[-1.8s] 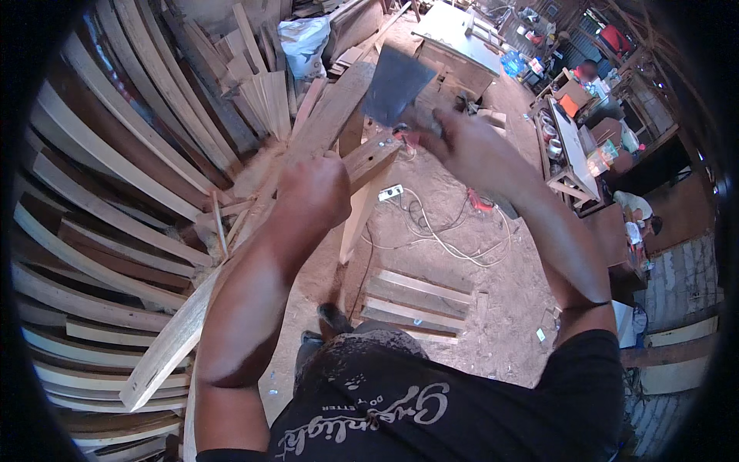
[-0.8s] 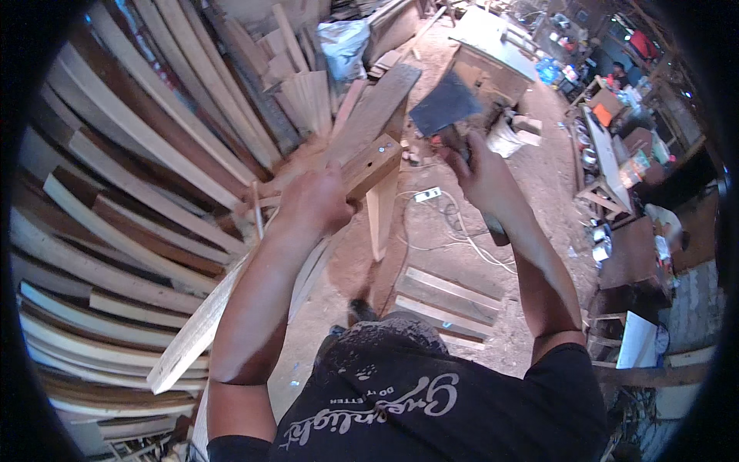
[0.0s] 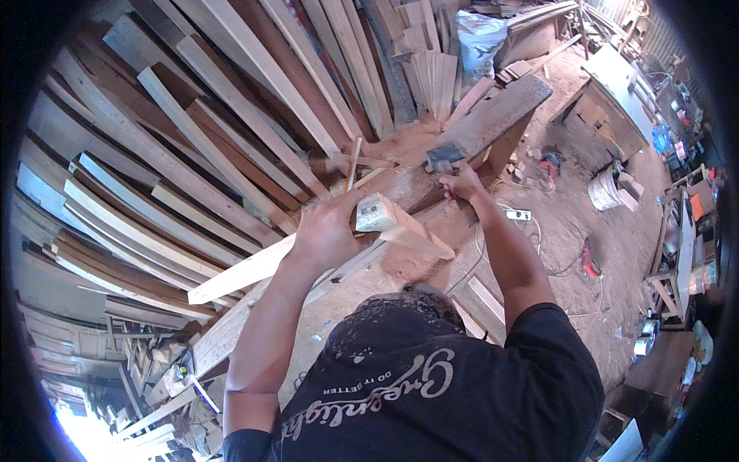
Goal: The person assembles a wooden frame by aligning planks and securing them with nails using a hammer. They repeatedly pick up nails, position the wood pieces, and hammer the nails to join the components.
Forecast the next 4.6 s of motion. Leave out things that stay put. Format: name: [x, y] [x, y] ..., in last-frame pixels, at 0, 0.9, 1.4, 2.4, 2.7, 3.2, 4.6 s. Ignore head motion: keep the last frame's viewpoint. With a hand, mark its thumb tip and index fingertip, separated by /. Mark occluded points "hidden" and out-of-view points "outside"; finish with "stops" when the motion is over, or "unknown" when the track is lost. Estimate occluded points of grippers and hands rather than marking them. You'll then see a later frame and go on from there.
hatchet with wooden handle: [448, 165] [471, 161] stops
L-shaped wooden frame: [410, 233] [372, 244] [363, 253] [384, 341] [384, 324] [304, 295] [417, 254]
left hand: [372, 236]/[364, 200] [365, 252]/[356, 222] [365, 256]/[357, 227] [342, 354]/[313, 340] [327, 386]/[274, 384] [321, 401]/[302, 390] [335, 319]/[345, 303]
right hand: [440, 174]/[445, 171] [375, 256]/[369, 221] [378, 258]/[375, 237] [399, 335]/[373, 312] [386, 337]/[364, 312] [320, 371]/[314, 347] [468, 254]/[471, 207]

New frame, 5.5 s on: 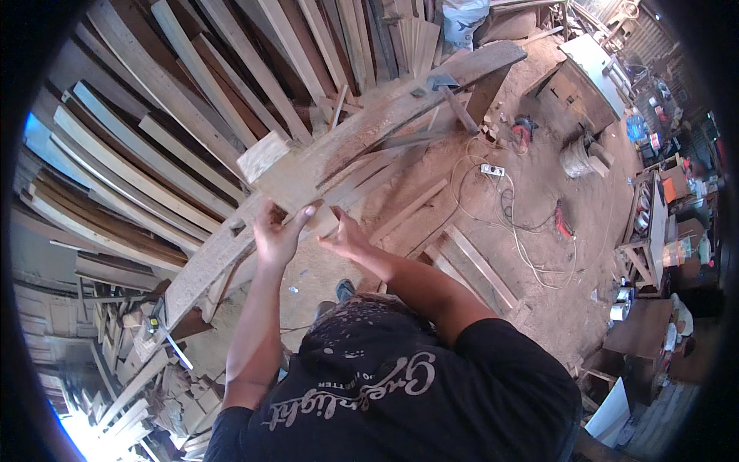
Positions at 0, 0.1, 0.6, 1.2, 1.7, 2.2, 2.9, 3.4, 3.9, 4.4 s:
L-shaped wooden frame: [291, 191] [286, 201] [273, 200] [280, 207] [261, 207] [271, 208] stops
curved wooden plank: hidden hidden [445, 296] [445, 296] [445, 296] [445, 296] [445, 296] [445, 296] [452, 309] [476, 277]
left hand: [312, 210]/[296, 192] [301, 220]/[287, 200] [255, 187]/[204, 178] [226, 129]/[211, 139] [188, 131]/[191, 124] [217, 135]/[202, 116] [404, 362]/[395, 340] [408, 342]/[403, 328] [404, 299]/[401, 272] [398, 333]/[384, 328]
right hand: [318, 237]/[329, 208] [313, 249]/[322, 217] [301, 256]/[307, 223] [357, 234]/[362, 228] [457, 322]/[460, 326] [441, 337]/[444, 338] [454, 331]/[453, 336] [442, 298]/[434, 303] [456, 310]/[450, 309] [492, 277]/[472, 268]

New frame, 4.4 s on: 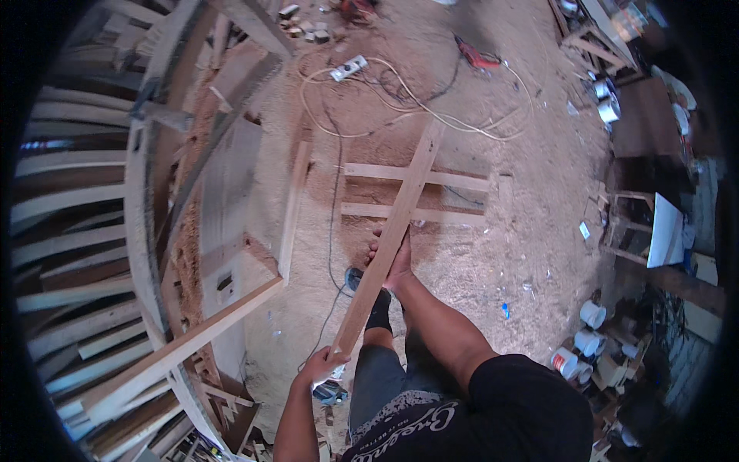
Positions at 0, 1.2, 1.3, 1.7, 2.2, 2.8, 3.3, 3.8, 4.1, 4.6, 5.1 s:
curved wooden plank: [393, 233] [321, 302] [336, 302] [350, 297] [300, 306] [243, 363] [171, 350] [146, 373] [140, 391] [128, 385] [126, 384]
left hand: [349, 361]/[340, 353] [318, 416]/[300, 416] [322, 421]/[302, 415] [321, 415]/[299, 416] [276, 405]/[265, 408] [225, 427]/[229, 425] [208, 456]/[215, 455] outside/[177, 459] outside outside/[154, 458] outside/[132, 453]
right hand: [410, 224]/[376, 233] [362, 141]/[329, 156] [390, 147]/[358, 157] [408, 141]/[385, 144] [362, 134]/[324, 143] [247, 207]/[252, 204] [120, 228]/[143, 220] [152, 339]/[122, 320] [141, 335]/[114, 312] [112, 348]/[94, 320] [106, 353]/[117, 327]

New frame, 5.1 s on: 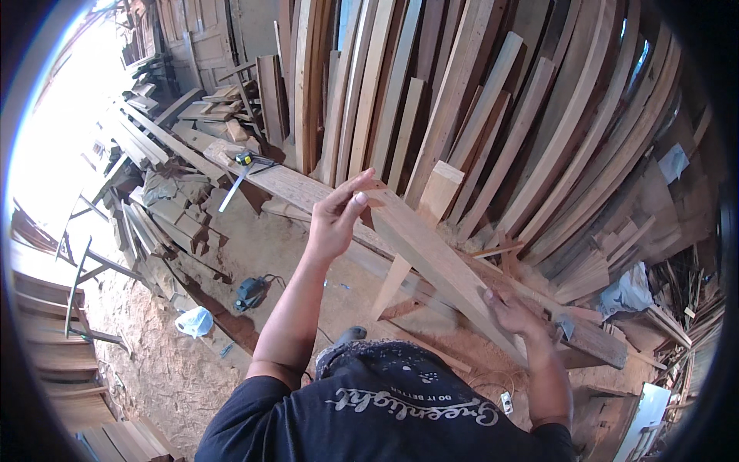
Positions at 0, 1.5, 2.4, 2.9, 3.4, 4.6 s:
hatchet with wooden handle: [561, 330] [561, 330] [561, 330] [561, 330] [561, 330] [514, 337]
curved wooden plank: [445, 266] [455, 275] [447, 237] [429, 271] [443, 314] [435, 315]
left hand: [361, 191]/[372, 175] [352, 233]/[346, 220] [401, 208]/[375, 153] [367, 200]/[368, 197] [330, 282]/[315, 244] [323, 309]/[316, 292]
right hand: [486, 291]/[481, 289] [503, 308]/[521, 284] [490, 306]/[498, 271] [469, 336]/[461, 310] [456, 325]/[455, 309] [513, 343]/[519, 350]

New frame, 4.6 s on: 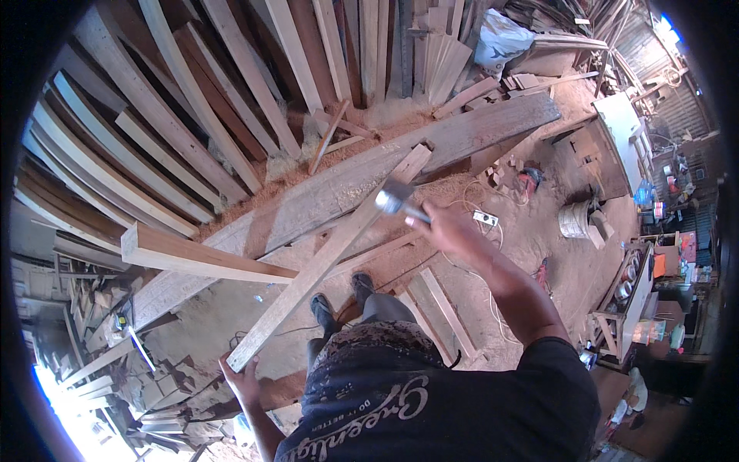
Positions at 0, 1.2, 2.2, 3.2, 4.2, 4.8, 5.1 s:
hatchet with wooden handle: [410, 209] [257, 336] [262, 337] [484, 153] stops
L-shaped wooden frame: [214, 263] [214, 263] [214, 263] [214, 263] [214, 263] [268, 378] [297, 396]
curved wooden plank: [329, 254] [250, 308] [301, 254] [270, 272] [242, 146] [359, 187] [355, 194]
left hand: [253, 358]/[236, 353] [245, 336]/[223, 320] [232, 331]/[219, 317] [168, 361]/[147, 324] [125, 281]/[116, 260] [274, 428]/[232, 416] outside/[284, 460]
right hand: [412, 221]/[428, 214] [272, 331]/[288, 344] [283, 347]/[292, 355] [386, 172]/[377, 134] [350, 228]/[329, 160] [381, 232]/[385, 210] [376, 237]/[379, 215]

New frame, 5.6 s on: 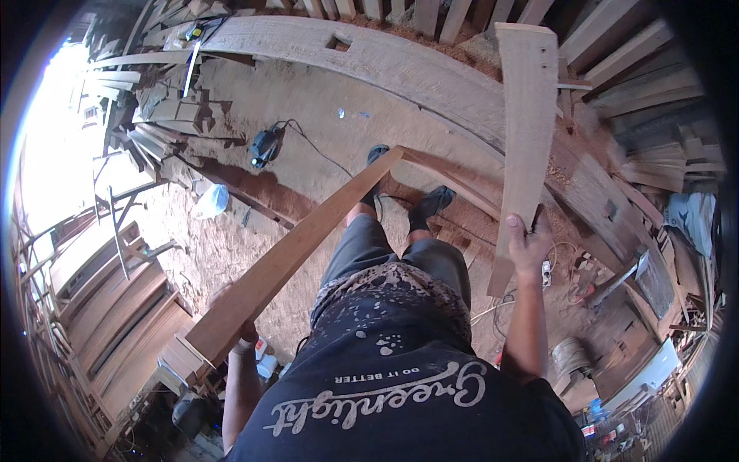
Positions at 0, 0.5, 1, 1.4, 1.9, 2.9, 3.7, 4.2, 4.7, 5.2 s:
L-shaped wooden frame: [300, 243] [304, 126] [343, 76] [350, 48] [356, 48] [357, 63] [358, 61] [358, 50] [357, 53] [316, 111]
curved wooden plank: [525, 162] [619, 162] hidden [604, 13] [640, 41] [633, 26] [619, 15] [614, 10] [625, 34] [477, 94]
left hand: [251, 322]/[219, 288] [204, 125]/[227, 53] outside outside outside outside outside outside outside [265, 132]/[288, 55]
right hand: [511, 216]/[521, 203] [585, 229]/[592, 204] [695, 249]/[705, 194] unknown

